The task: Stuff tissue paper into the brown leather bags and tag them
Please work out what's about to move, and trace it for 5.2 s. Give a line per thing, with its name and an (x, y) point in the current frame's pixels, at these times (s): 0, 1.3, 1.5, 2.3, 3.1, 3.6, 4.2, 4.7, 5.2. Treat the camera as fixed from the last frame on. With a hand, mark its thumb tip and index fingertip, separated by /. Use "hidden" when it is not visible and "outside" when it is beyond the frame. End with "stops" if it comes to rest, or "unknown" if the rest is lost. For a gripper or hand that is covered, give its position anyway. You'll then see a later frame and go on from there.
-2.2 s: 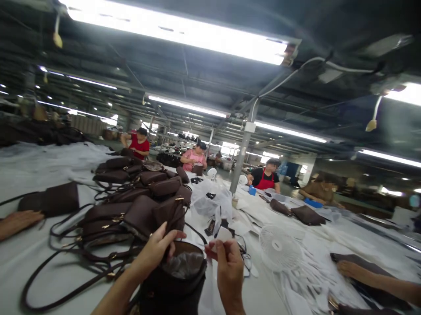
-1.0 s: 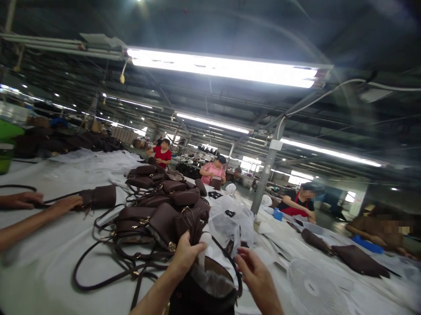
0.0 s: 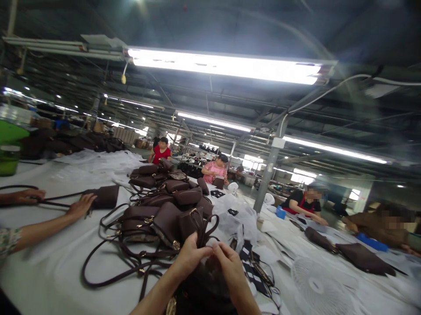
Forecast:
brown leather bag: (204, 287) (194, 306) (197, 300) (196, 299) (194, 303) (195, 304) (200, 302) (201, 304) (202, 298)
white tissue paper strip: (210, 243) (213, 267) (207, 265) (221, 294) (204, 267) (210, 265) (211, 255) (212, 261) (213, 256)
left hand: (214, 250)/(213, 238) (215, 257)/(214, 258) (216, 260)/(221, 260) (209, 268)/(209, 223) (205, 240)/(205, 246) (207, 245)/(212, 247) (208, 252)/(211, 247) (208, 259)/(216, 258) (208, 253)/(213, 256)
right hand: (212, 242)/(210, 251) (206, 263)/(203, 276) (209, 253)/(209, 266) (214, 240)/(209, 252) (210, 259)/(212, 256) (208, 286)/(204, 252) (211, 254)/(217, 248) (212, 252)/(217, 253) (215, 245)/(216, 250)

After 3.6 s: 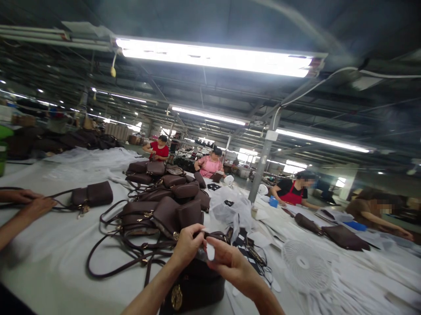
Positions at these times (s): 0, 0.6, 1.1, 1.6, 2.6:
brown leather bag: (196, 285) (200, 284) (201, 285) (202, 280) (204, 274)
white tissue paper strip: (209, 251) (209, 243) (210, 247) (211, 243) (207, 213)
left hand: (205, 233)/(210, 235) (206, 240)/(209, 235) (206, 246)/(213, 244) (206, 240)/(211, 243) unknown
right hand: (207, 268)/(203, 240) (209, 241)/(214, 236) (210, 239)/(215, 241) (212, 233)/(213, 238) (209, 223)/(210, 216)

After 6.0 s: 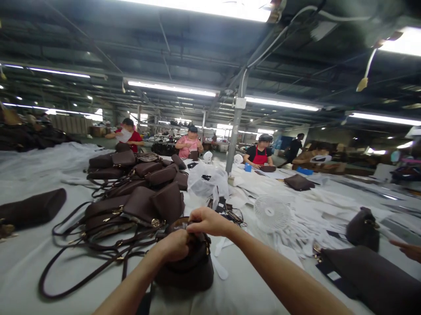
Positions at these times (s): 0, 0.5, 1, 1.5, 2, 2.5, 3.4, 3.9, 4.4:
brown leather bag: (186, 265) (187, 270) (188, 268) (190, 258) (190, 268) (193, 276) (188, 266) (192, 278) (223, 275)
right hand: (189, 230)/(193, 230) (206, 236)/(204, 230) (207, 250)/(207, 247) (201, 238)/(198, 215) (206, 257)/(201, 247) (205, 267)/(203, 259) (192, 267)/(198, 261) (198, 266)/(202, 267) unknown

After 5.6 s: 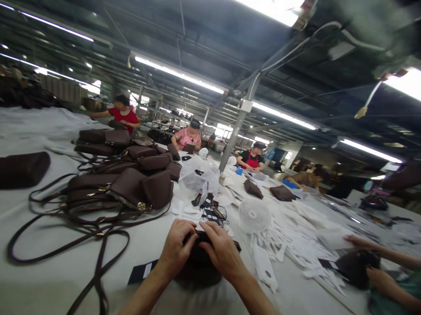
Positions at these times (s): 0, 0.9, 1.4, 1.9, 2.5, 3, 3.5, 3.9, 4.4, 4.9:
brown leather bag: (201, 261) (195, 276) (200, 269) (202, 269) (204, 269) (204, 266) (209, 260) (209, 251) (215, 251) (209, 259)
left hand: (194, 235)/(195, 239) (191, 278)/(204, 255) (197, 283)/(199, 267) (207, 279)/(208, 269) (205, 276)/(211, 258) (208, 268)/(216, 251) (207, 267)/(218, 257) (209, 267)/(208, 244) (205, 265)/(209, 238) (197, 261)/(206, 243)
right hand: (206, 241)/(200, 226) (214, 252)/(207, 251) (214, 251)/(209, 253) (213, 252)/(209, 254) (214, 260)/(215, 262) (213, 251)/(211, 252) (218, 248)/(215, 247) (219, 236)/(217, 245) (207, 245)/(208, 258) (202, 243)/(206, 257)

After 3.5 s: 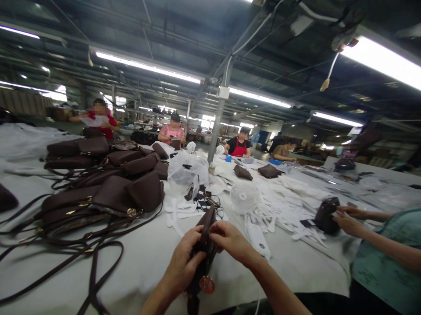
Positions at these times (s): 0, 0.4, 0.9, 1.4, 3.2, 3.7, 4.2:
brown leather bag: (205, 249) (205, 241) (211, 240) (205, 249) hidden (275, 194) (275, 194)
brown leather bag: (145, 191) (145, 191) (145, 191) (145, 191) (144, 194) (157, 187) (184, 244)
left hand: (200, 257)/(209, 245) (204, 257)/(200, 236) (199, 256)/(200, 230) (190, 254)/(197, 235) (140, 190)/(134, 185) (133, 184)/(134, 190) (158, 242)/(158, 264)
right hand: (210, 237)/(207, 237) (208, 226)/(208, 235) (197, 238)/(201, 249) (192, 236)/(198, 248) unknown

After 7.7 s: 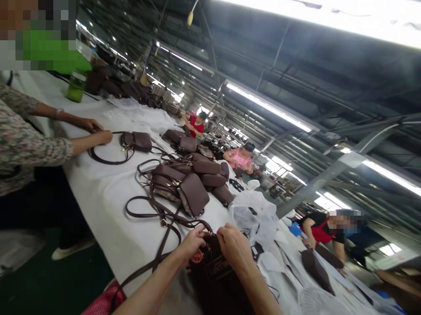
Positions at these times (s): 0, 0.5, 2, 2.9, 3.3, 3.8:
left hand: (204, 249)/(213, 233) (208, 238)/(213, 235) (208, 228)/(205, 228) (208, 226)/(205, 229) stops
right hand: (220, 231)/(219, 240) (214, 229)/(215, 232) (211, 227)/(207, 233) (212, 227)/(207, 231) (211, 226)/(207, 233) (214, 227)/(209, 229)

